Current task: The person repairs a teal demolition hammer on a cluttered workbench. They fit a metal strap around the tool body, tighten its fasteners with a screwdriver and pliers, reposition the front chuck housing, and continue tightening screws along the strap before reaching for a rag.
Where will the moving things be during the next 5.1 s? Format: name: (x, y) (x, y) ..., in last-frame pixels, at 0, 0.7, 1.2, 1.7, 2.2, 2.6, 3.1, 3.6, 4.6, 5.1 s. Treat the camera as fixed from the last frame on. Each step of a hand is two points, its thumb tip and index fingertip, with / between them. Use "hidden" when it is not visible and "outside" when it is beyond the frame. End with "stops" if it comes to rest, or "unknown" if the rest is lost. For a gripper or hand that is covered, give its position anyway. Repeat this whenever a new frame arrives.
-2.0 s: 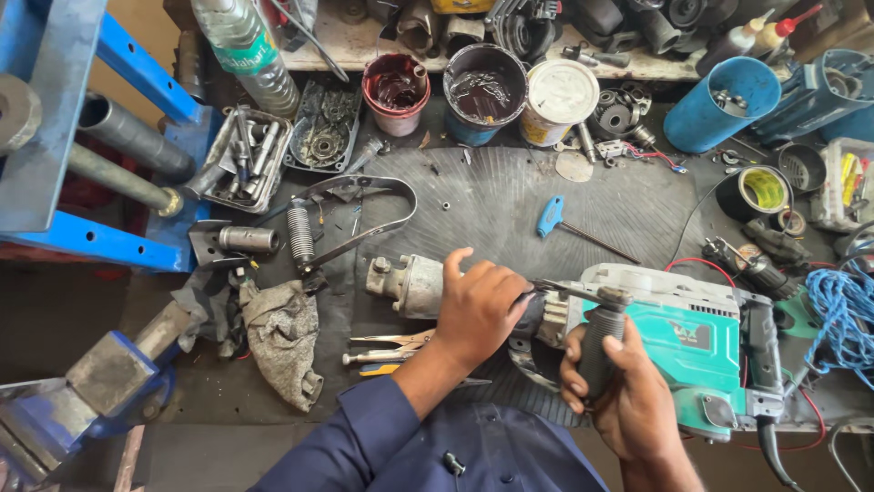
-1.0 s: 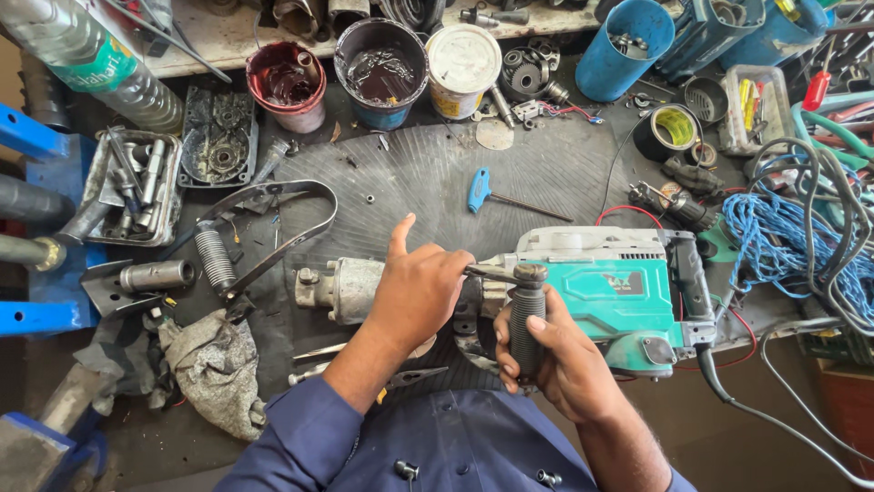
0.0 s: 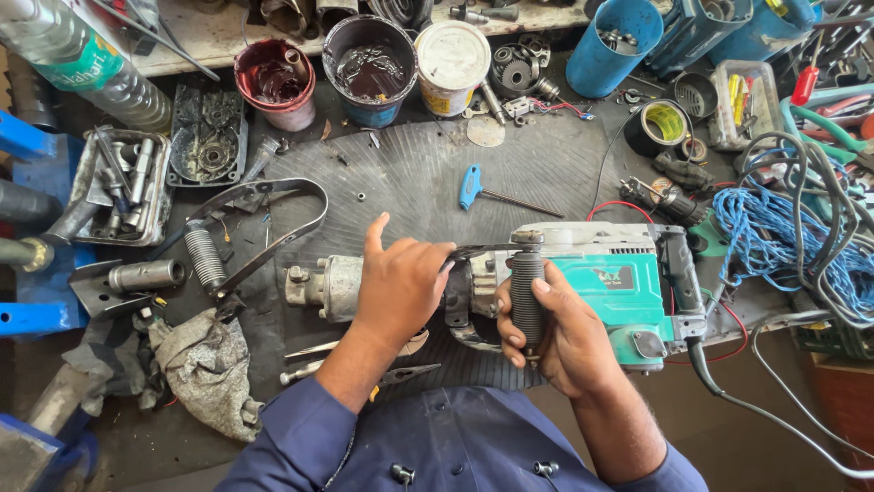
side handle with ribbed grip and curved metal brackets: (522, 294) (517, 289) (517, 284) (510, 285) (517, 286) (517, 293) (513, 305) (510, 330) (492, 368) (493, 360)
black curved metal clamp strap: (453, 276) (418, 264) (406, 258) (463, 317) (441, 287) (457, 280) (457, 280) (457, 290) (457, 284) (458, 275)
left hand: (449, 273)/(451, 252) (400, 283)/(393, 279) (399, 306)/(408, 288) (446, 334)/(452, 316) (440, 288)/(441, 268) (448, 266)/(450, 248) (454, 270)/(451, 256) (449, 289)/(455, 267) (443, 312)/(441, 311) (446, 307)/(447, 302)
right hand: (541, 279)/(516, 266) (535, 272)/(514, 266) (535, 266)/(517, 262) (525, 270)/(503, 256) (535, 275)/(511, 256) (534, 277)/(508, 264) (533, 300)/(506, 277) (530, 353)/(507, 298) (545, 377)/(513, 368) (478, 310)/(459, 290)

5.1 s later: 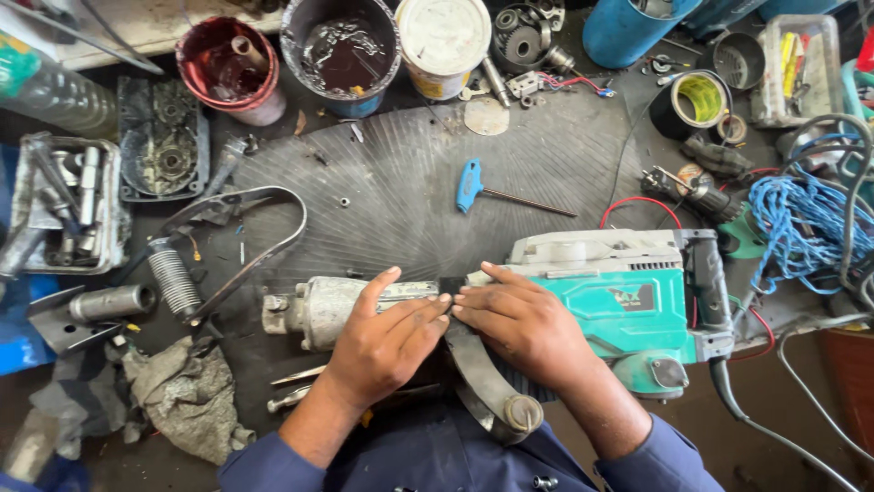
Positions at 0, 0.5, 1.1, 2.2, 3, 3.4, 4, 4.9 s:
side handle with ribbed grip and curved metal brackets: (489, 387) (497, 371) (493, 388) (497, 372) (509, 245) (529, 260) (527, 268) (526, 276)
black curved metal clamp strap: (451, 290) (453, 290) (456, 290) (452, 287) (461, 273) (462, 279) (461, 278) (460, 286)
small dark screw: (320, 159) (322, 150) (458, 304) hidden hidden hidden hidden hidden
left hand: (438, 327)/(439, 321) (334, 160)/(315, 150) (451, 308)/(443, 294) (369, 207)/(376, 195) (448, 266)/(444, 243) (456, 269)/(451, 254) (455, 275)/(458, 263) (451, 279)/(461, 264)
right hand: (473, 327)/(452, 308) (481, 314)/(470, 306) (481, 328)/(473, 316) (479, 313)/(459, 297) (474, 248)/(474, 234) (469, 251)/(458, 235) (464, 250)/(452, 231) (468, 249)/(461, 233)

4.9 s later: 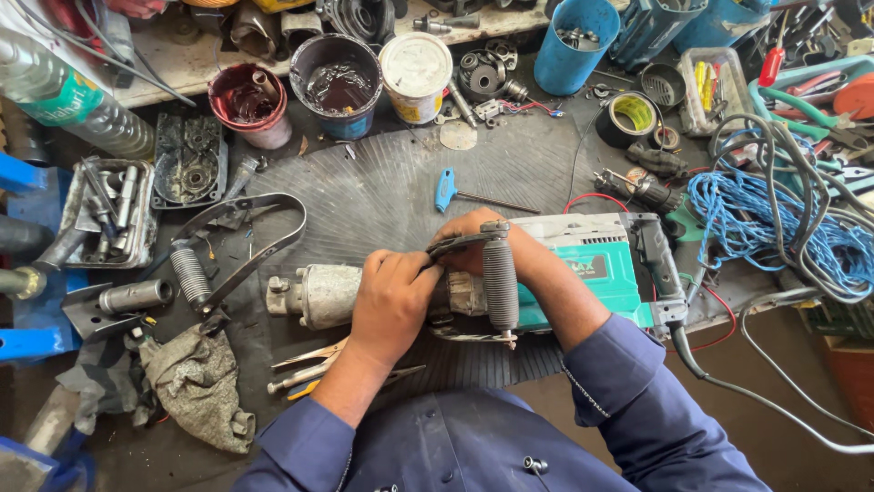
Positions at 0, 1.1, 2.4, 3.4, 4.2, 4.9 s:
side handle with ribbed grip and curved metal brackets: (496, 280) (505, 319) (483, 363) (454, 379) (435, 398) (432, 391)
black curved metal clamp strap: (438, 292) (436, 289) (436, 282) (438, 291) (430, 310) (427, 301)
blue T-handle hex key: (457, 194) (457, 194) (457, 194) (457, 194) (458, 200) (389, 278)
left hand: (427, 280)/(435, 267) (290, 348)/(307, 324) (431, 329)/(443, 292) (423, 330)/(438, 307) (467, 206)/(442, 182) (381, 316)/(367, 276)
right hand: (446, 264)/(439, 250) (462, 284)/(445, 261) (467, 324)/(447, 302) (450, 329)/(430, 332) (440, 343)/(418, 348) (435, 335)/(413, 338)

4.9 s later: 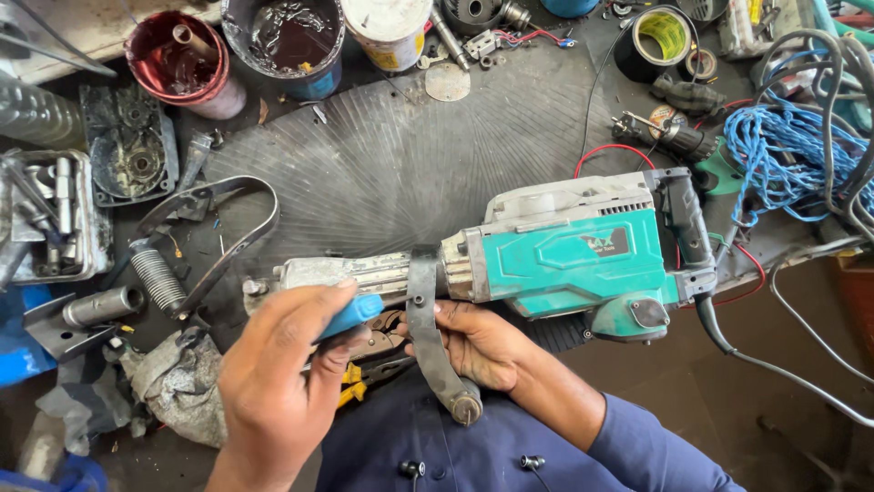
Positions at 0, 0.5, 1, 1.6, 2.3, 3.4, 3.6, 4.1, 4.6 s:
blue T-handle hex key: (355, 313) (366, 281) (397, 283) (375, 263) (378, 258) (393, 263) (408, 259) (402, 253) (358, 237)
left hand: (364, 323)/(340, 283) (374, 288)/(354, 242) (385, 297)/(399, 248) (412, 301)/(392, 257) (359, 281)/(394, 209) (397, 295)/(417, 205) (404, 304)/(424, 219) (430, 305)/(395, 273) (361, 279)/(387, 245)

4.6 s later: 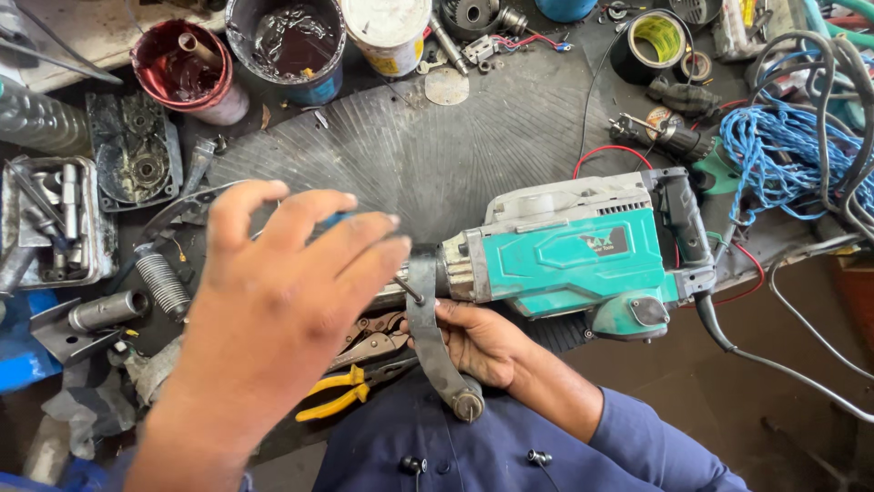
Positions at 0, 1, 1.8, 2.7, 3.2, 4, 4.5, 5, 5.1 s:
teal demolition hammer: (516, 262) (516, 262) (516, 262) (516, 262) (516, 262) (503, 262) (500, 251) stops
side handle with ribbed grip and curved metal brackets: (437, 364) (438, 363) (437, 362) (463, 339) (464, 212) (440, 219) (425, 200) (421, 204) (422, 212)
blue T-handle hex key: (358, 239) (395, 222) (402, 239) (184, 251) stops
left hand: (361, 281)/(387, 248) (424, 266)/(416, 238) (431, 270)/(432, 257) (394, 344)/(406, 312) (452, 291)/(447, 272) (407, 239)/(404, 234) (407, 235)/(399, 194) (409, 246)/(416, 226) (409, 246)/(417, 227)
right hand: (438, 303)/(415, 309) (440, 305)/(414, 308) (439, 308)/(415, 306) (488, 366)/(483, 326) (541, 181)/(535, 149) (444, 219)/(413, 185) (389, 204)/(414, 190) (400, 203)/(427, 193) (401, 206)/(426, 198)

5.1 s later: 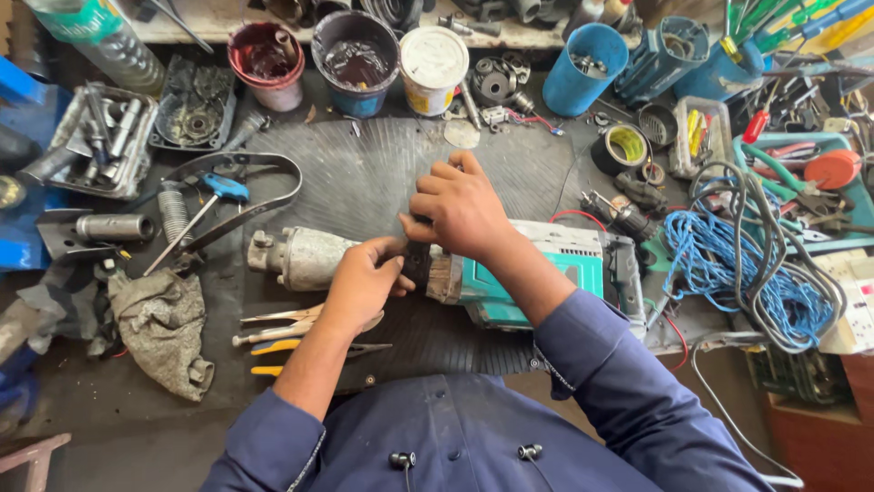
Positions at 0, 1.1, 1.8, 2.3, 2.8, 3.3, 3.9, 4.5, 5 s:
steel locking pliers: (300, 323) (300, 323) (300, 323) (300, 323) (308, 323) (313, 325) (321, 329) (262, 350) (242, 344)
left hand: (403, 257)/(413, 244) (407, 261)/(412, 246) (409, 270)/(415, 253) (245, 351)/(243, 328) (244, 358)/(245, 310) (270, 363)/(254, 332) (287, 370)/(276, 366) (215, 372)/(227, 380) (251, 395)/(204, 381)
right hand: (408, 216)/(431, 214) (411, 222)/(434, 215) (429, 271)/(441, 267) (425, 270)/(440, 262) (433, 256)/(454, 225) (393, 340)/(393, 312) (413, 339)/(400, 321) (410, 329)/(409, 314) (400, 331)/(387, 316)

